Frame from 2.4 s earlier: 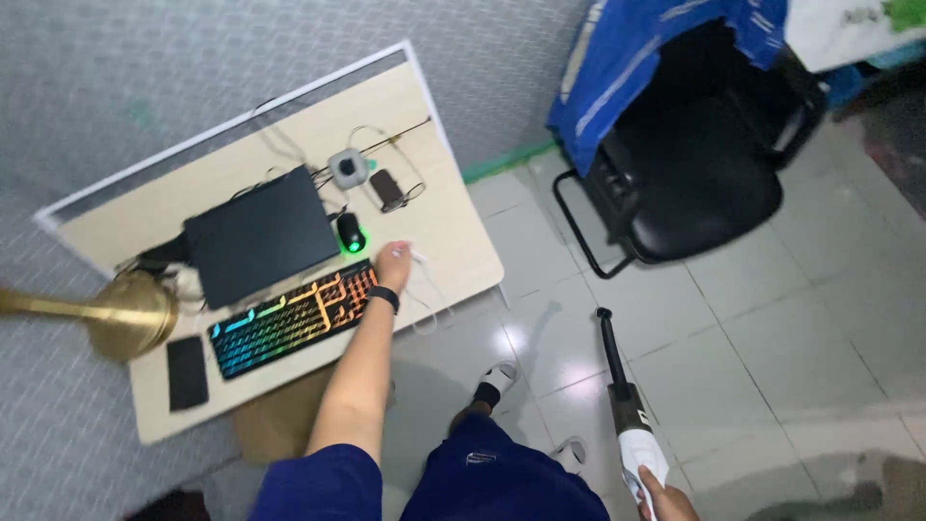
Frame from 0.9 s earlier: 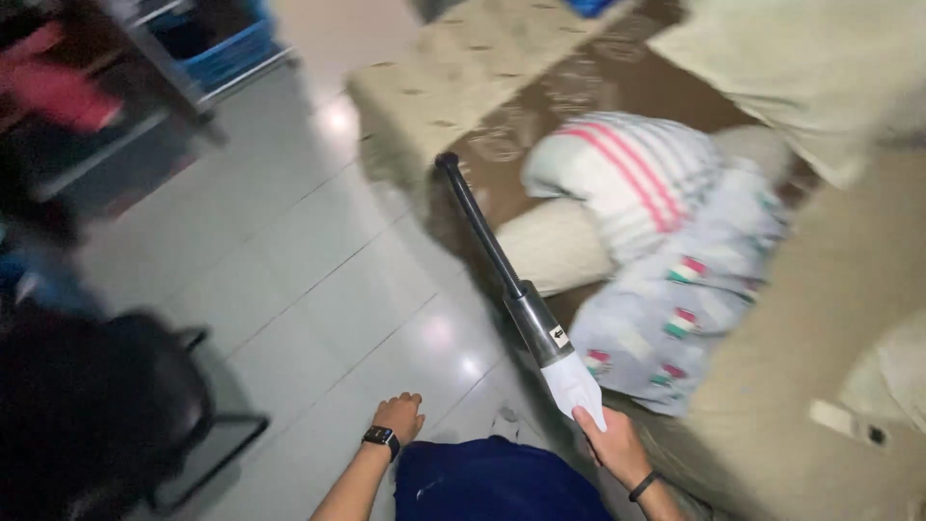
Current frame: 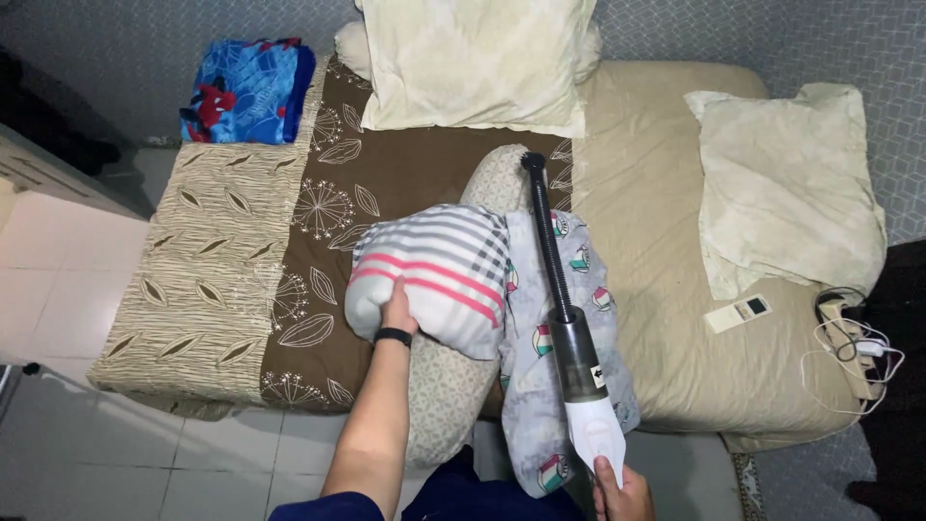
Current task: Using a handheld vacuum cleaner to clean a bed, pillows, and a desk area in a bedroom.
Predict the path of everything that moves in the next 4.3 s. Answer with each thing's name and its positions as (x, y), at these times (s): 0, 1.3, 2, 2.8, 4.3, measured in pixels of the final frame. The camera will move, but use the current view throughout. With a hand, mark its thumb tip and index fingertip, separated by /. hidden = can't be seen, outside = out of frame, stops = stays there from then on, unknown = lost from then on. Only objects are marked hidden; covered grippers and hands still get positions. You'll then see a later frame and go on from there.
white and black handheld vacuum: (580, 369) outside outside (638, 450) outside
pink and grey striped pillow: (431, 278) outside outside hidden hidden
grey flag-print pillow: (557, 340) (557, 340) (557, 340) (520, 338) outside
left hand: (401, 274)/(396, 276) outside outside (523, 373)/(471, 367) outside
right hand: (598, 453)/(601, 500) outside outside outside outside

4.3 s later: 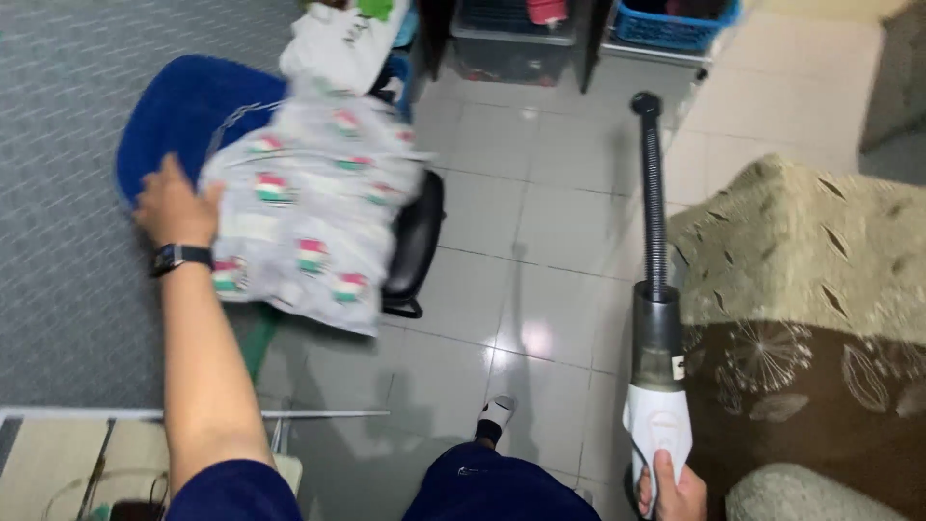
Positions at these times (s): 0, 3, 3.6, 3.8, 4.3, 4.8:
white and black handheld vacuum: (657, 355) outside outside outside outside outside
left hand: (228, 186)/(191, 159) outside outside outside outside outside
right hand: (662, 451)/(643, 483) outside outside outside outside outside

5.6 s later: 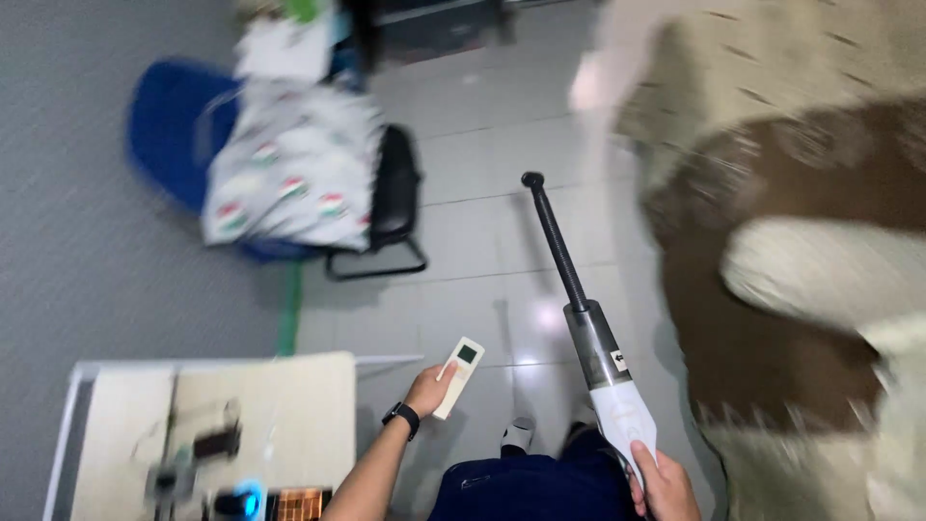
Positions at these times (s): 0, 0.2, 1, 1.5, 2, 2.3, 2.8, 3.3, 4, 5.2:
white and black handheld vacuum: (600, 355) (546, 321) (461, 259) (387, 325) (380, 314) (449, 292) (788, 371) outside outside outside
cream pillow with flanged edge: (900, 420) (900, 420) (900, 420) (900, 420) (900, 420) (900, 420) (900, 420) (900, 420) outside outside
white remote control: (457, 376) (405, 369) (330, 427) (313, 416) (298, 419) (298, 419) hidden hidden hidden hidden
grey patterned bolster: (825, 271) (825, 271) (825, 271) (825, 271) (825, 271) (825, 271) (825, 271) (825, 271) (825, 271) outside
left hand: (457, 363)/(455, 384) (419, 372)/(411, 373) (333, 422)/(328, 431) (337, 410)/(315, 432) (323, 404)/(289, 412) (420, 394)/(424, 384) (552, 379)/(549, 371) (838, 342)/(833, 331) outside outside
right hand: (634, 442)/(631, 481) (595, 394)/(600, 430) (521, 294)/(541, 319) (451, 339)/(483, 353) (434, 340)/(457, 364) (496, 352)/(510, 376) (790, 468)/(771, 503) outside outside outside

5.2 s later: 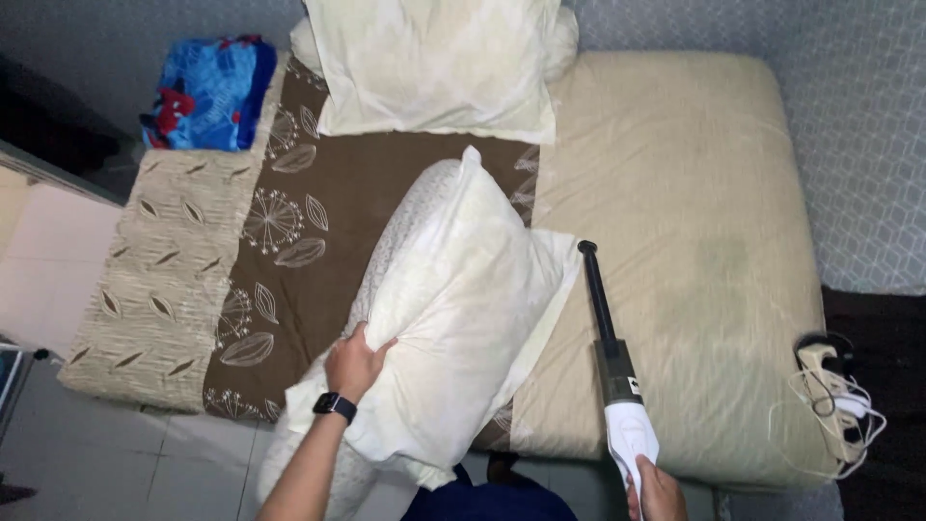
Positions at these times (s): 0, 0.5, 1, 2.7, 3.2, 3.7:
white and black handheld vacuum: (619, 379) (613, 382) (559, 346) (581, 315) (579, 394) (570, 260)
cream pillow with flanged edge: (449, 326) (409, 252) (495, 243) stops
large cream pillow with flanged edge: (434, 61) (434, 61) (425, 21) (406, 166) (330, 224) (258, 279)
grey patterned bolster: (394, 260) (226, 308) (422, 205) stops
left hand: (396, 341)/(365, 325) (322, 226)/(324, 197) (424, 115)/(420, 117) (399, 181)/(397, 171) unknown
right hand: (640, 456)/(625, 490) (621, 459)/(603, 477) (534, 398)/(542, 406) (579, 370)/(570, 398) (573, 468)/(567, 487) (555, 311)/(554, 326)

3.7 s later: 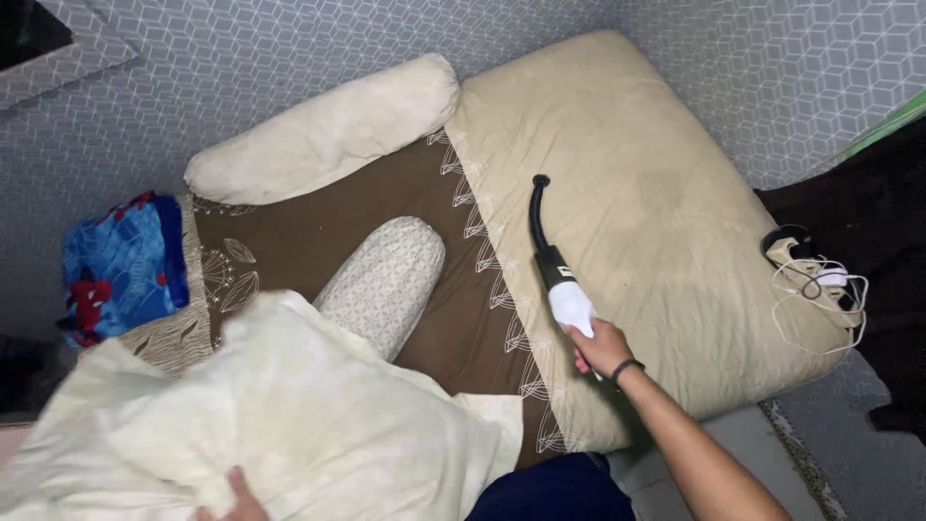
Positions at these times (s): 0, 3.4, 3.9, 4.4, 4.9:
white and black handheld vacuum: (557, 272) (529, 183) (531, 198) (533, 200) (526, 184)
large cream pillow with flanged edge: (260, 434) (523, 341) stops
plain cream bolster: (326, 133) (326, 133) (326, 133) (342, 111) (358, 167)
left hand: (234, 464)/(213, 493) (467, 302)/(467, 307) (409, 167)/(406, 171) (418, 121)/(424, 111) (407, 257)/(414, 256)
right hand: (568, 326)/(573, 339) (540, 231)/(555, 228) (550, 249)/(554, 237) (543, 242)/(554, 235) (544, 217)/(549, 229)

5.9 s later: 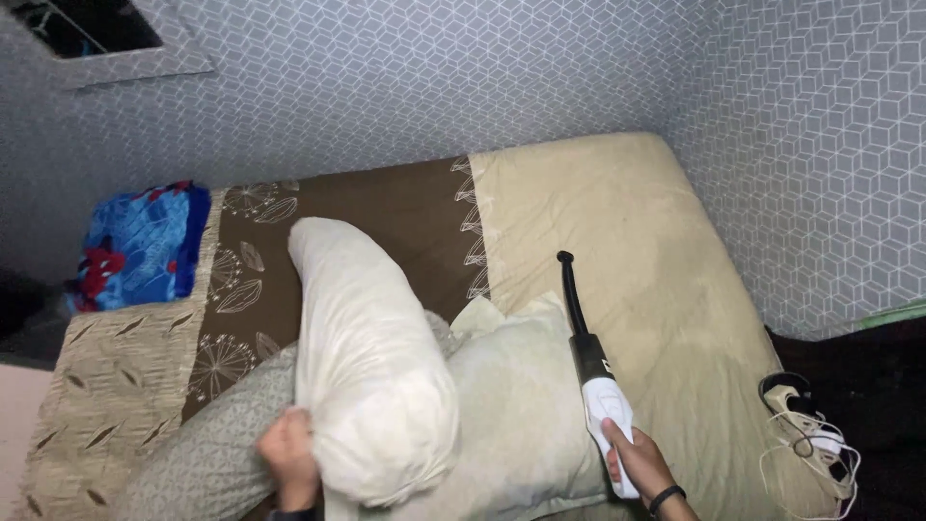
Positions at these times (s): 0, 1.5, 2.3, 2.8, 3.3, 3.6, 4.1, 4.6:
white and black handheld vacuum: (592, 362) (491, 404) outside outside outside outside outside outside
plain cream bolster: (369, 362) outside outside hidden hidden hidden hidden hidden
left hand: (297, 411)/(311, 436) outside outside unknown
right hand: (605, 420)/(614, 450) (559, 461)/(577, 489) outside outside unknown

